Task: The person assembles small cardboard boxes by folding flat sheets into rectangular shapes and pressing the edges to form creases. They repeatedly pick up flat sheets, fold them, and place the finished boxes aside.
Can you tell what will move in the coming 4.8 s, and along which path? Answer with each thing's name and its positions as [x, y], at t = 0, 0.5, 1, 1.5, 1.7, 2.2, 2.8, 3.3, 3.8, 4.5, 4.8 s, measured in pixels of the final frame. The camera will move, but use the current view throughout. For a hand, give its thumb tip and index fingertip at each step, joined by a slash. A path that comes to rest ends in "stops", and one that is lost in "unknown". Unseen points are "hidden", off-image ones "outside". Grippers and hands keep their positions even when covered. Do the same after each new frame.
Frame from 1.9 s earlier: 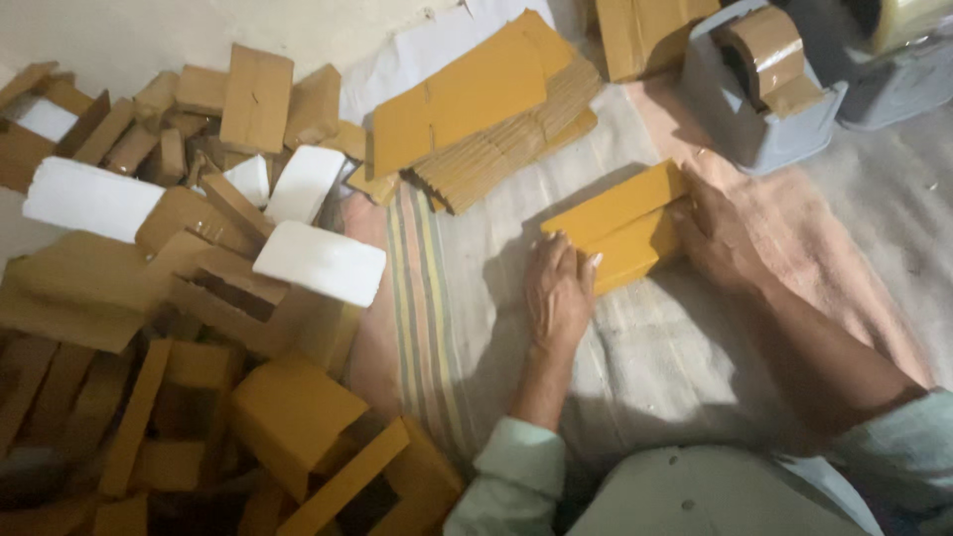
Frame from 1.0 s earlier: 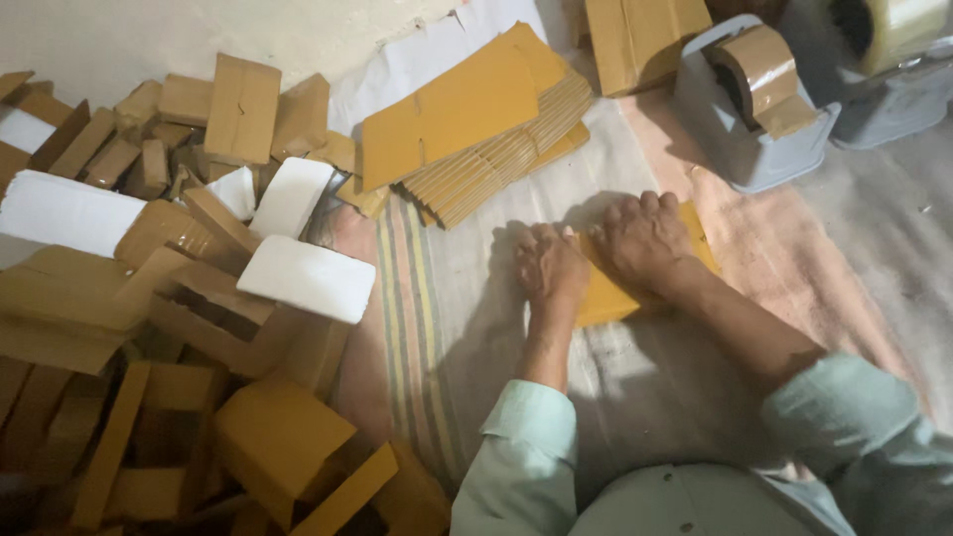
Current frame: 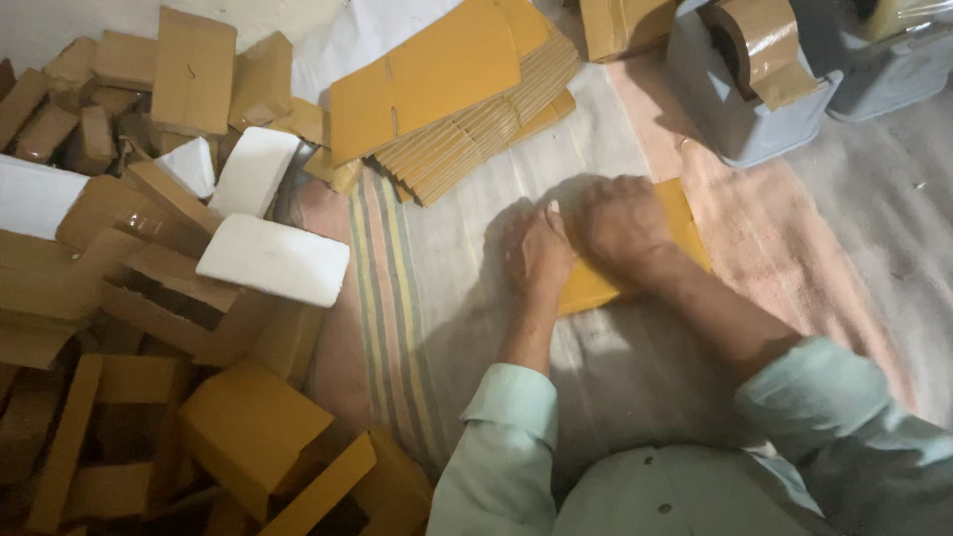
left hand: [554, 206]/[548, 218] [622, 238]/[603, 197] [605, 307]/[581, 239] [594, 304]/[566, 227] [599, 277]/[559, 230] [577, 219]/[560, 213] [578, 201]/[549, 206] [588, 211]/[564, 212] [585, 231]/[556, 202] [579, 225]/[549, 212] [579, 228]/[549, 219]
right hand: [582, 213]/[597, 205] [633, 224]/[647, 175] [609, 311]/[606, 232] [642, 285]/[644, 197] [624, 279]/[645, 204] [610, 226]/[625, 198] [625, 186]/[665, 178] [628, 192]/[660, 176] [629, 226]/[644, 180] [640, 218]/[647, 176] [641, 225]/[648, 187]

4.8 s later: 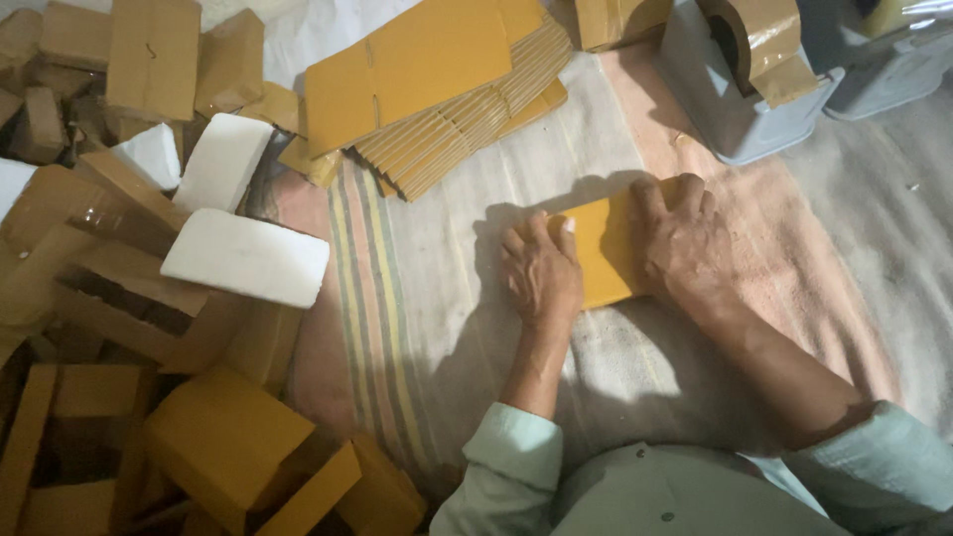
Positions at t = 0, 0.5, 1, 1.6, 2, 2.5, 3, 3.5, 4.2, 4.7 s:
left hand: [569, 223]/[538, 214] [588, 240]/[538, 236] [573, 244]/[541, 242] [577, 242]/[539, 238] [558, 238]/[538, 231] [566, 236]/[538, 229] [564, 234]/[539, 210] [540, 238]/[522, 218] [603, 292]/[578, 228] [586, 316]/[559, 223]
right hand: [632, 220]/[640, 181] [600, 254]/[645, 199] [624, 240]/[650, 204] [612, 235]/[646, 198] [631, 224]/[647, 196] [613, 226]/[649, 194] [602, 223]/[634, 173] [609, 225]/[620, 178] [596, 276]/[595, 208] [618, 314]/[599, 206]

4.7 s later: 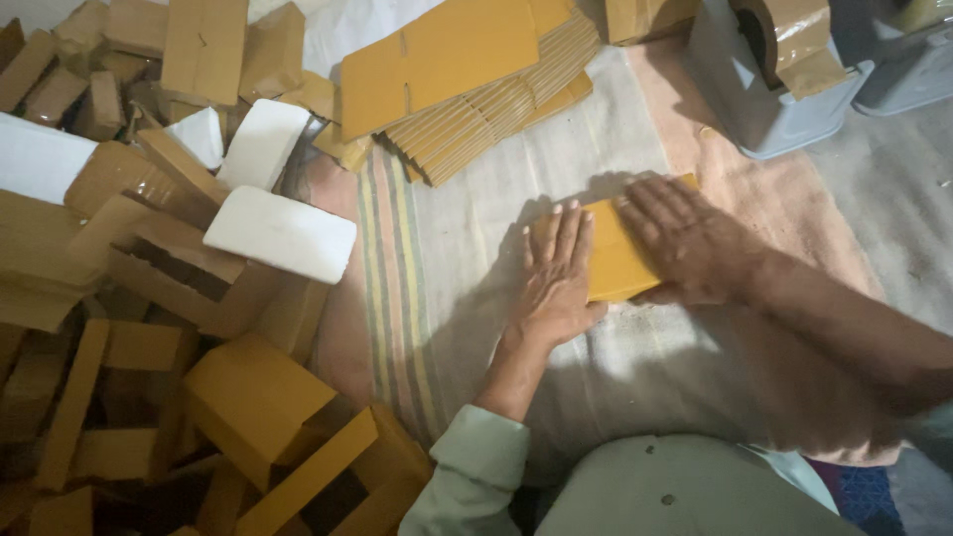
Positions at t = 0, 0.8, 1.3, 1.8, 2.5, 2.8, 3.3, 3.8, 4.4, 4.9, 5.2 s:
small yellow cardboard box: [622, 244] [624, 241] [626, 246] [621, 244] [629, 243] [638, 193] [624, 255] [629, 255] [647, 249] [631, 256] [638, 250]
left hand: [604, 305]/[581, 212] [583, 238]/[549, 209] [578, 253]/[528, 232] [562, 253]/[534, 232] [585, 243]/[534, 205] [590, 243]/[547, 185] [575, 278]/[576, 251] [565, 280]/[551, 250] [619, 202]/[603, 207] [576, 208]/[575, 218] [608, 208]/[598, 216]
right hand: [637, 304]/[622, 196] [652, 231]/[678, 172] [687, 232]/[709, 188] [673, 228]/[676, 191] [680, 217]/[702, 170] [683, 211]/[685, 161] [629, 255]/[632, 213] [644, 230]/[665, 172] [659, 221]/[682, 189] [614, 225]/[625, 223] [625, 213]/[636, 211]

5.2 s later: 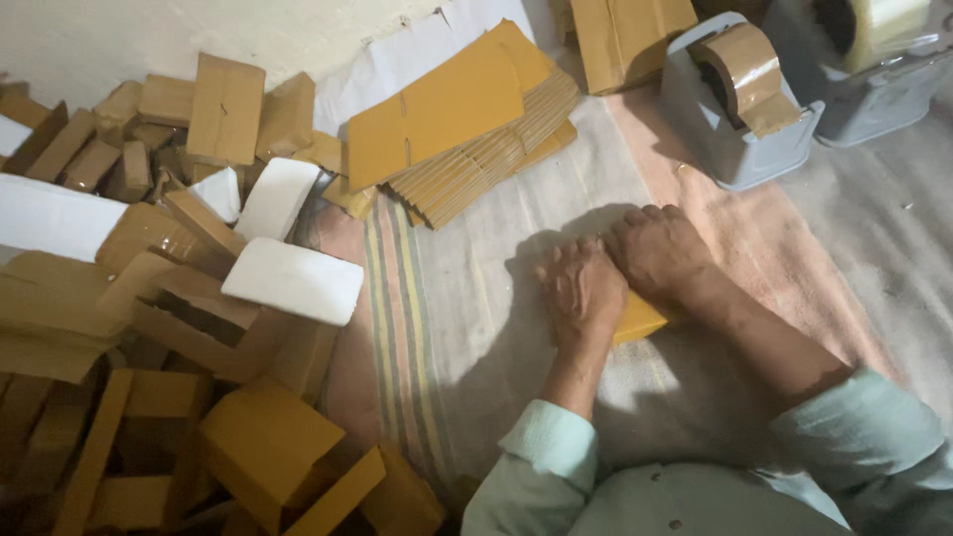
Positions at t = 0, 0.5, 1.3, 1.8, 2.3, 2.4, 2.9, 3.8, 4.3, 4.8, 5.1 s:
left hand: [597, 245]/[590, 252] [607, 283]/[586, 247] [625, 340]/[583, 263] [615, 321]/[575, 270] [589, 283]/[550, 253] [598, 271]/[558, 243] [598, 269]/[566, 249] stops
right hand: [612, 249]/[624, 247] [628, 280]/[645, 226] [648, 334]/[637, 245] [648, 316]/[653, 238] [634, 265]/[676, 206] [620, 263]/[658, 204] [631, 255]/[652, 218] [629, 260]/[653, 226] [638, 250]/[652, 217] [638, 270]/[662, 226] [640, 265]/[661, 224]

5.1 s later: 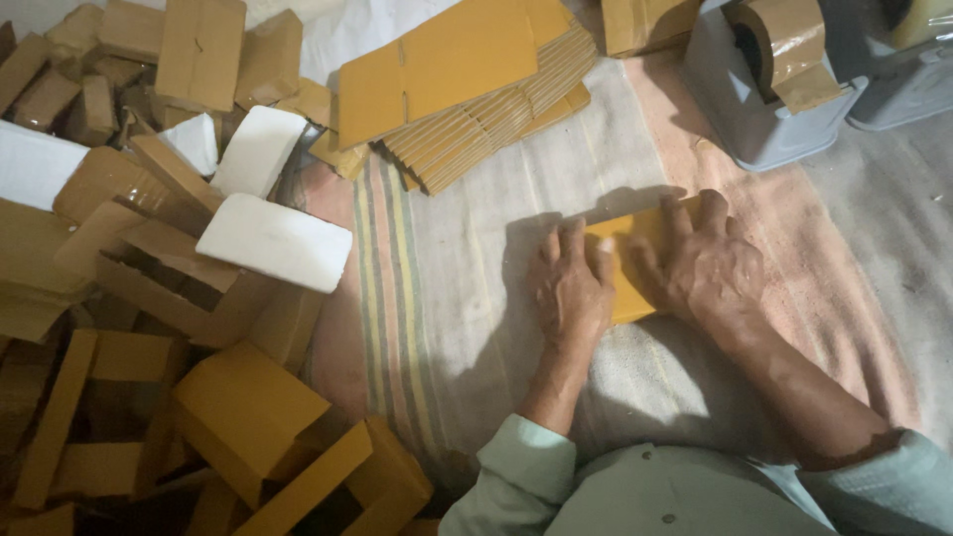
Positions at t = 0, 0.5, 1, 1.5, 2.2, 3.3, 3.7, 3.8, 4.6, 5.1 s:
small yellow cardboard box: [631, 265] [630, 264] [631, 263] [631, 264] [632, 263] [631, 262] [639, 275] [642, 281] hidden hidden
left hand: [606, 244]/[578, 219] [607, 241]/[576, 221] [602, 244]/[577, 221] [605, 244]/[578, 222] [602, 245]/[579, 222] [599, 241]/[576, 218] [575, 264]/[543, 240] [545, 275]/[540, 249] [533, 269]/[530, 262] [509, 64]/[535, 80]
right hand: [648, 242]/[673, 200] [652, 232]/[676, 197] [643, 234]/[668, 192] [641, 233]/[669, 194] [637, 239]/[667, 196] [655, 226]/[669, 195] [681, 253]/[724, 224] [689, 253]/[719, 224] [461, 428]/[432, 419] [633, 345]/[627, 321]

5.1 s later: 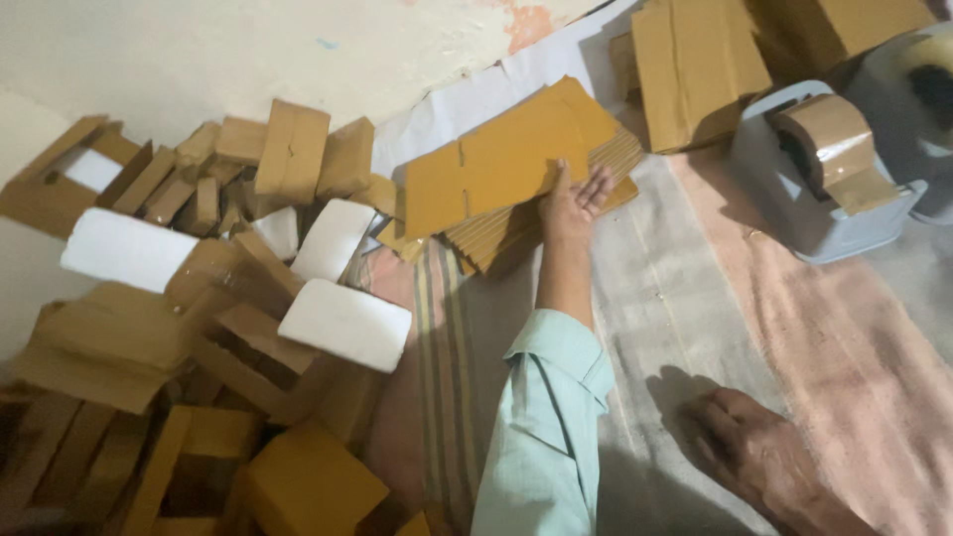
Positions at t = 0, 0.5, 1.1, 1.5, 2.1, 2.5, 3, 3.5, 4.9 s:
yellow cardboard box blank: [496, 168] [619, 240] [766, 427] [764, 426] [810, 418] [777, 409] [755, 393] [708, 360] [709, 354]
left hand: [559, 160]/[583, 171] [607, 363]/[614, 361] [747, 409]/[712, 360] [745, 412]/[702, 351] [676, 467]/[660, 389] [682, 406]/[616, 339] [643, 274]/[633, 278] [537, 345]/[571, 303] [615, 314]/[604, 294]
right hand: [698, 435]/[689, 408] [794, 398]/[810, 344] [745, 459]/[751, 364] [751, 468]/[753, 369] [840, 347]/[862, 332] [816, 363]/[830, 278] [858, 465]/[796, 413] [869, 292]/[845, 250] [761, 289]/[762, 256]

